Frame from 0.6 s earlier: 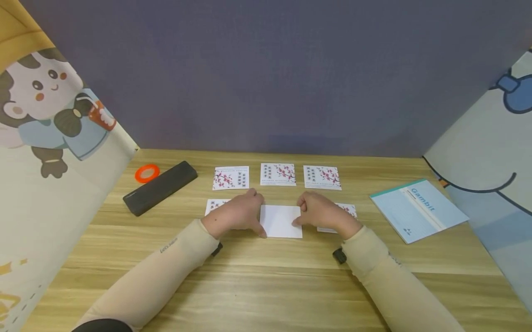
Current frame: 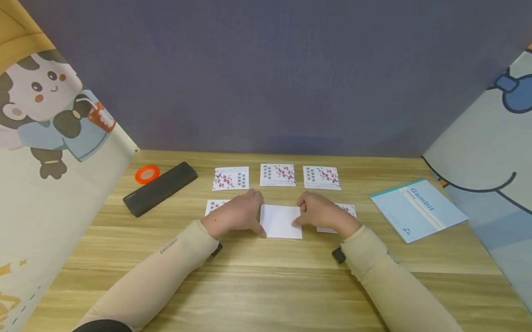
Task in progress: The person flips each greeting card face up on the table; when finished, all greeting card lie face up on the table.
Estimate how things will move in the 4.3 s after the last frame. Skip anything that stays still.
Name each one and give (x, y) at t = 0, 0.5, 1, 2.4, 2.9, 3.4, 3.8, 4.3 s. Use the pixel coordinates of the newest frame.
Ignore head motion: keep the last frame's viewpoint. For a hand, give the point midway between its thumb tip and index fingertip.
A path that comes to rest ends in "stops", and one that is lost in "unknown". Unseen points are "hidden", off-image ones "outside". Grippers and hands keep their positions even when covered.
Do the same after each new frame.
white greeting card with pink blossoms: (281, 221) (280, 220) (279, 219) (281, 191) (280, 183) (281, 180) (284, 185) (284, 193)
left hand: (266, 223) (265, 221) (265, 217) (267, 190) (265, 182) (265, 183) (264, 191) (264, 199)
right hand: (298, 216) (297, 215) (297, 212) (304, 183) (305, 180) (304, 181) stops

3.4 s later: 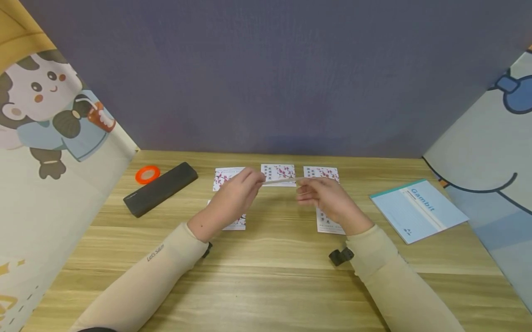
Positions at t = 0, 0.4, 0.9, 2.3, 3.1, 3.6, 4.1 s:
white greeting card with pink blossoms: (282, 181) (284, 186) (285, 193) (284, 190) (281, 205) (281, 211) (282, 210)
left hand: (266, 183) (265, 191) (265, 199) (260, 176) (267, 197) (266, 201) (268, 210)
right hand: (304, 182) (304, 182) (304, 184) (305, 184) (299, 197) stops

